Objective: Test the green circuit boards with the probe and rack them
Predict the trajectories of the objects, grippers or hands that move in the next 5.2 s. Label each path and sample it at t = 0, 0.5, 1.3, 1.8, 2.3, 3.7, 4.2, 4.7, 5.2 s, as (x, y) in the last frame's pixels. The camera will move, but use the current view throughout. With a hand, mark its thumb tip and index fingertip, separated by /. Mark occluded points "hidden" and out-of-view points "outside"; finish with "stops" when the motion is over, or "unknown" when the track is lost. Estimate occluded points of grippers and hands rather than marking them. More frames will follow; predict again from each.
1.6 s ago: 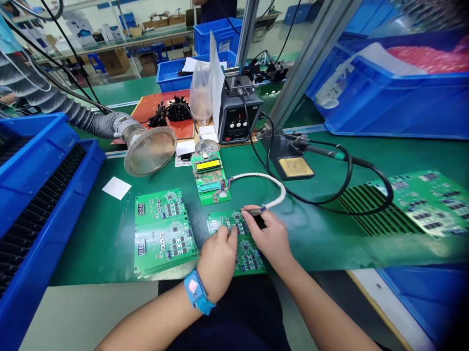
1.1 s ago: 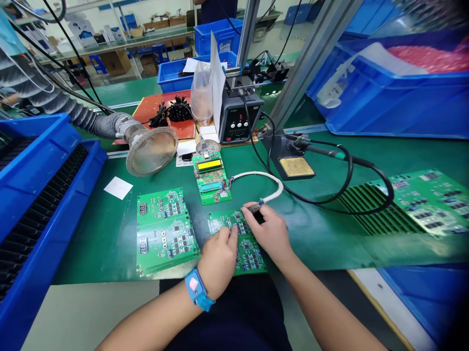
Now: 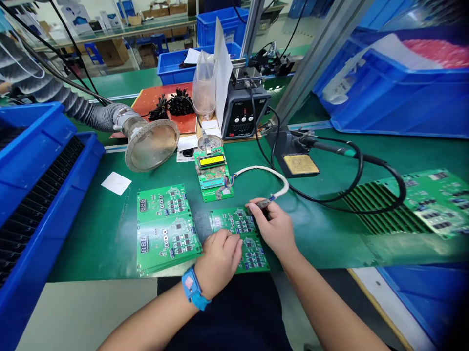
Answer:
test probe with white cable: (262, 205) (260, 204) (261, 205) (261, 205) (261, 205) (273, 237) stops
left hand: (240, 241)/(242, 241) (240, 241)/(242, 241) (250, 277)/(247, 260) (248, 277)/(246, 259) (248, 278)/(244, 254) (249, 275)/(243, 250) (245, 260)/(246, 247) (245, 231)/(254, 215) (254, 249)/(241, 213)
right hand: (251, 204)/(249, 203) (249, 205)/(247, 205) (250, 206)/(248, 205) (250, 206)/(247, 205) (249, 207)/(247, 205) (260, 236)/(258, 236) stops

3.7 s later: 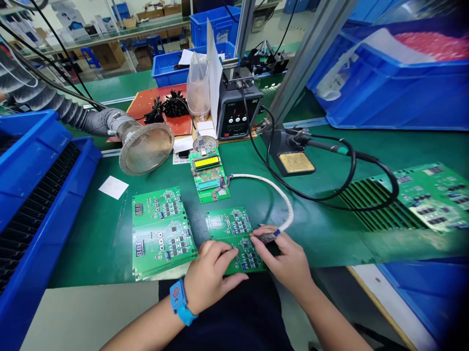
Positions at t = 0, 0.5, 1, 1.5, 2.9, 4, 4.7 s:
test probe with white cable: (268, 237) (268, 239) (269, 237) (267, 238) (264, 208) (249, 207) (245, 203)
green circuit board: (235, 240) (235, 240) (235, 240) (237, 241) (217, 289) (166, 228) (164, 226)
left hand: (245, 276)/(239, 251) (241, 261)/(242, 248) (242, 231)/(250, 215) (250, 249)/(237, 214) (226, 339)/(229, 237) (177, 272)/(171, 200) (167, 261)/(161, 202)
right hand: (255, 236)/(254, 236) (257, 239)/(253, 236) (256, 238)/(252, 236) (256, 238)/(253, 237) (255, 208)/(252, 205) (239, 208)/(238, 209) (236, 204)/(239, 211)

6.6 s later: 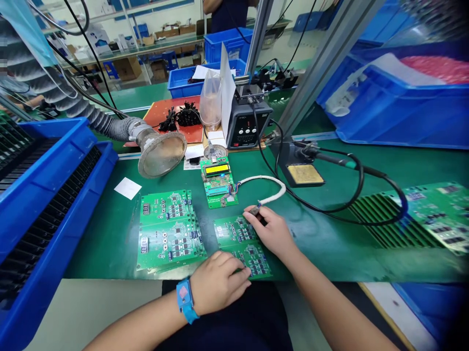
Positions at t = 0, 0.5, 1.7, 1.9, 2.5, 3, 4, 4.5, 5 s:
test probe with white cable: (255, 212) (261, 212) (269, 242) (268, 241) (272, 237) (271, 239) stops
left hand: (251, 283)/(251, 271) (251, 285)/(252, 266) (254, 288)/(252, 261) (261, 297)/(245, 241) (269, 281)/(237, 219) (277, 291)/(242, 218) unknown
right hand: (246, 212)/(243, 214) (251, 214)/(249, 212) (259, 243)/(257, 242) (258, 244)/(256, 242) (263, 247)/(253, 237) unknown

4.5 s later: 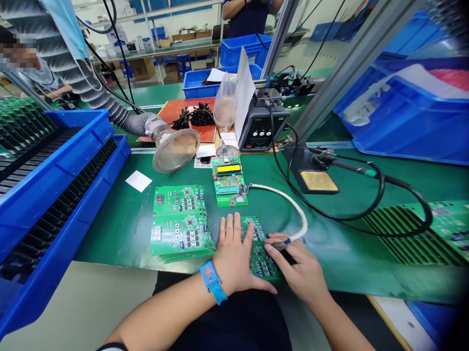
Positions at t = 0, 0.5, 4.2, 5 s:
stack of green circuit boards: (181, 225) (181, 225) outside outside

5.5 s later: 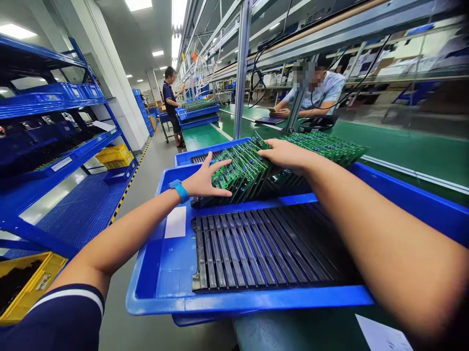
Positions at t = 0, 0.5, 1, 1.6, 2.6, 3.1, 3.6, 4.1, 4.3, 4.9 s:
stack of green circuit boards: (238, 172) (233, 173) (244, 173) (250, 172) (252, 176) (250, 178) (248, 179) (242, 180) stops
left hand: (230, 197)/(229, 163) (211, 174)/(212, 172) (259, 195)/(258, 150) (262, 180)/(264, 158) (270, 167)/(269, 162) (267, 168)/(273, 150) (262, 169)/(264, 159) (254, 176)/(259, 161) (252, 175)/(256, 163) (253, 177)/(261, 157)
right hand: (254, 156)/(249, 152) (251, 152)/(255, 158) (254, 154)/(257, 159) (279, 159)/(280, 155) (290, 148)/(283, 144) (276, 150)/(281, 149) (276, 162)/(275, 166) (263, 164)/(257, 169) (268, 160)/(263, 167) (278, 156)/(273, 150)

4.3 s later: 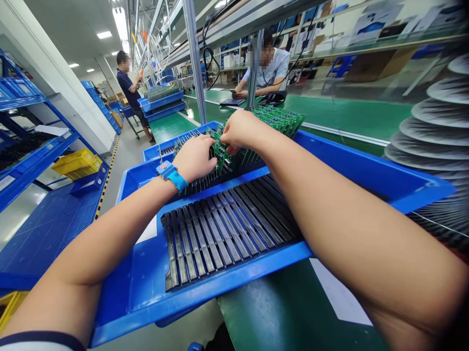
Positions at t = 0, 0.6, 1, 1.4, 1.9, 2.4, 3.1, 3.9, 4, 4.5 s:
stack of green circuit boards: (205, 166) (205, 163) (202, 166) (193, 167) (192, 167) (195, 168) (195, 168) (187, 173) (186, 172) (182, 173)
green circuit board: hidden hidden hidden (213, 158) (218, 136) (228, 120) (224, 151) hidden hidden hidden
left hand: (213, 158)/(216, 145) (215, 160)/(219, 138) (208, 162)/(214, 145) (204, 163)/(207, 124) (214, 162)/(208, 126) (212, 161)/(220, 145) (212, 154)/(215, 132) (198, 173)/(200, 141) (199, 174)/(198, 143) (196, 176)/(191, 146)
right hand: (225, 140)/(222, 148) (234, 135)/(230, 129) (230, 137)/(226, 133) (210, 141)/(210, 140) (224, 121)/(219, 133) (252, 110)/(241, 121) (226, 143)/(223, 152) (199, 150)/(202, 153) (198, 150)/(200, 150) (196, 152)/(196, 152)

